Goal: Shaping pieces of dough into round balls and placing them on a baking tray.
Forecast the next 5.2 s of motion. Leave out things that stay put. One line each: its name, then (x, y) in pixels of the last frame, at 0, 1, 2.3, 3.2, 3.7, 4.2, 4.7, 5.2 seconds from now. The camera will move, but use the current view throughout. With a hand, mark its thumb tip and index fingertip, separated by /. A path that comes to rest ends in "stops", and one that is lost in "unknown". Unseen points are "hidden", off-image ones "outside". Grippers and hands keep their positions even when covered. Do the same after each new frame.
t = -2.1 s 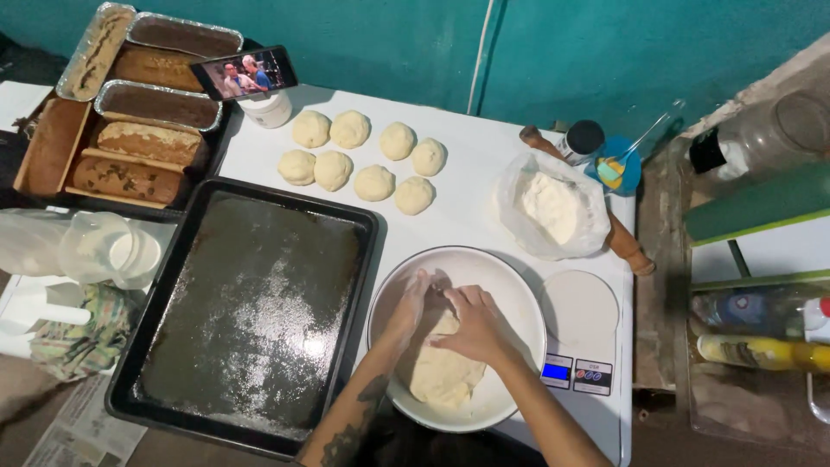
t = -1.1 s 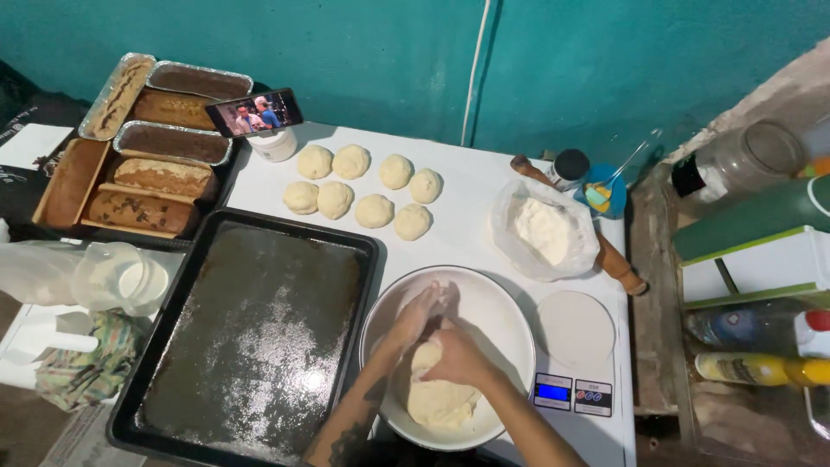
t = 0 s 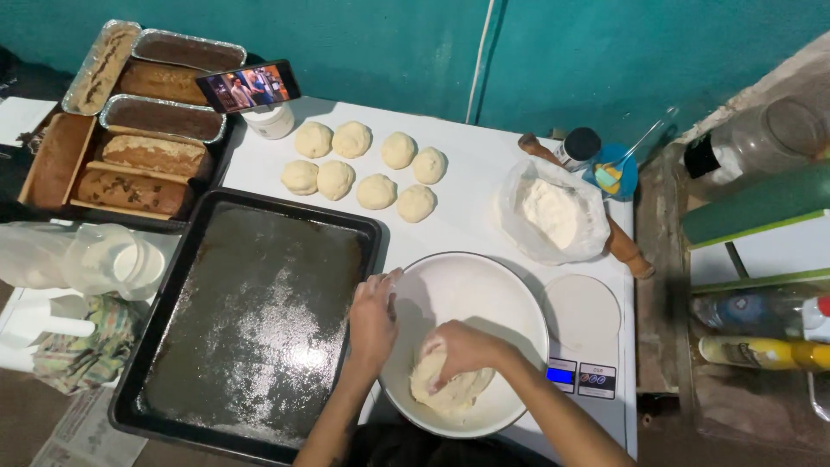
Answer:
white mixing bowl: (463, 345) (472, 332) (485, 337) stops
large lump of dough: (450, 376) (476, 334) (466, 354) (469, 360) (469, 361) (458, 361) (451, 352) (452, 351)
left hand: (389, 299)/(397, 271) (400, 289)/(411, 258) (485, 361)/(488, 321) (497, 379)/(497, 339) (499, 354)/(498, 322) (497, 344)/(488, 332) (485, 343)/(478, 336) (451, 306)/(446, 294)
right hand: (437, 392)/(426, 362) (489, 310)/(476, 308) (497, 334)/(474, 307) (513, 338)/(489, 311) (494, 354)/(464, 307) (499, 337)/(472, 295) (501, 344)/(506, 341) (542, 353)/(514, 346)

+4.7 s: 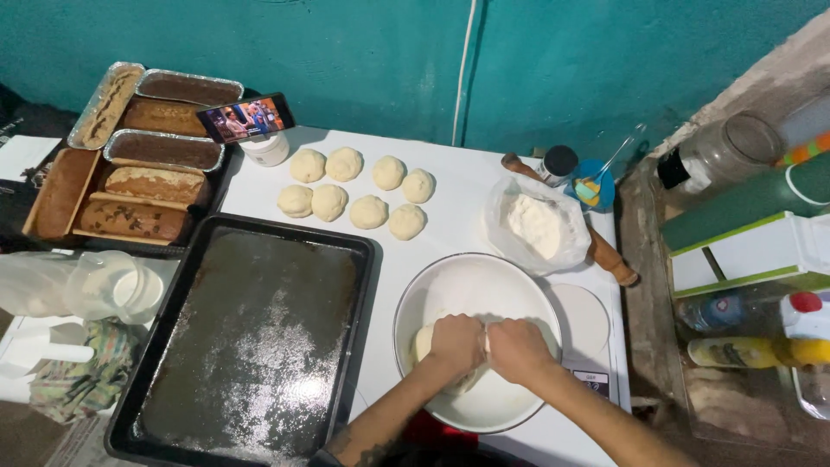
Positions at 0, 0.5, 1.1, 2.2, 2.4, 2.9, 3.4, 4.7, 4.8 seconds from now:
large lump of dough: (447, 358) (448, 357) (448, 321) (448, 321) (448, 321) (448, 321) (448, 321) (454, 332) (455, 333)
small dough ball: hidden (543, 353) (510, 329) (471, 341) (493, 348) (574, 317) (582, 315) stops
left hand: (480, 348)/(474, 341) (447, 313)/(441, 301) (544, 335)/(517, 286) (435, 312)/(489, 313) (428, 302)/(479, 296) (431, 310)/(454, 310) (425, 316)/(437, 315) (463, 330)/(432, 287) (472, 324)/(444, 274)
right hand: (496, 348)/(500, 345) (531, 350)/(505, 346) (583, 286)/(500, 296) (456, 357)/(450, 320) (466, 348)/(480, 338) (584, 297)/(579, 299) (512, 317)/(519, 305) (443, 304)/(456, 291) (447, 306)/(458, 293)

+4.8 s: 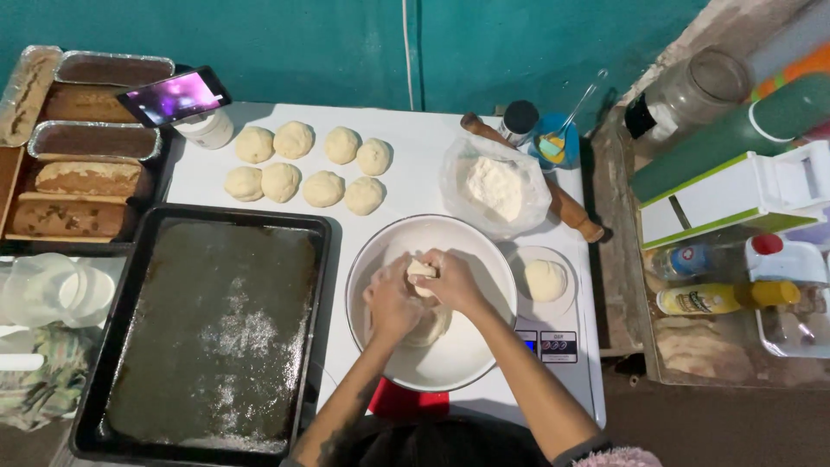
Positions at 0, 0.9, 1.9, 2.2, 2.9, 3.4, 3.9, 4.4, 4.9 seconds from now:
large lump of dough: (421, 309) (424, 304) (426, 300) (426, 300) (423, 306) (414, 306) (405, 305) stops
left hand: (437, 299)/(405, 251) (440, 297)/(410, 246) (416, 296)/(401, 270) (414, 299)/(396, 270) (428, 299)/(404, 262) (418, 287)/(413, 271) (429, 297)/(414, 253) (425, 299)/(412, 258) (421, 295)/(407, 261)
right hand: (411, 283)/(424, 269) (550, 281)/(552, 251) (604, 261)/(611, 249) (603, 261)/(608, 248) (420, 268)/(427, 257) (501, 239)/(498, 229) (547, 277)/(576, 269) (578, 270)/(574, 253) (578, 263)/(576, 251)

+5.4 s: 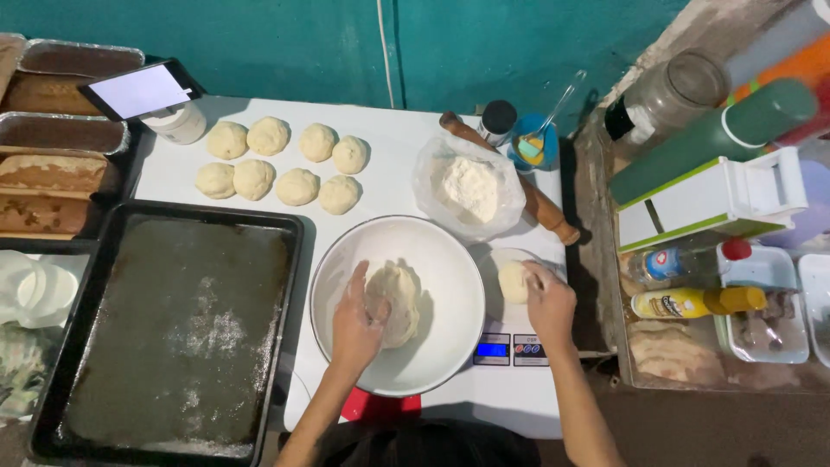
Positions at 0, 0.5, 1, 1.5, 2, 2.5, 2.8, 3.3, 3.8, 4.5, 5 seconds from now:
small dough ball: (516, 280) (514, 281) (517, 282) (393, 305) (360, 310) (350, 291) (340, 288) (324, 303) (345, 318) (350, 182) (358, 139)
left hand: (386, 303)/(362, 262) (398, 306)/(378, 266) (415, 313)/(397, 274) (397, 288)/(406, 278) (371, 307)/(361, 272) (336, 287)/(333, 270) (332, 276)/(348, 257) (288, 271)/(350, 246) (300, 283)/(348, 262) (267, 235)/(291, 217) (287, 236)/(299, 229)
right hand: (520, 278)/(522, 265) (556, 274)/(558, 263) (505, 287)/(515, 273) (448, 286)/(439, 265) (396, 287)/(383, 291) (383, 279)/(378, 275) (359, 272)/(362, 267) (351, 289)/(331, 278) (339, 282)/(341, 288) (354, 170)/(359, 162) (353, 140)/(364, 113)

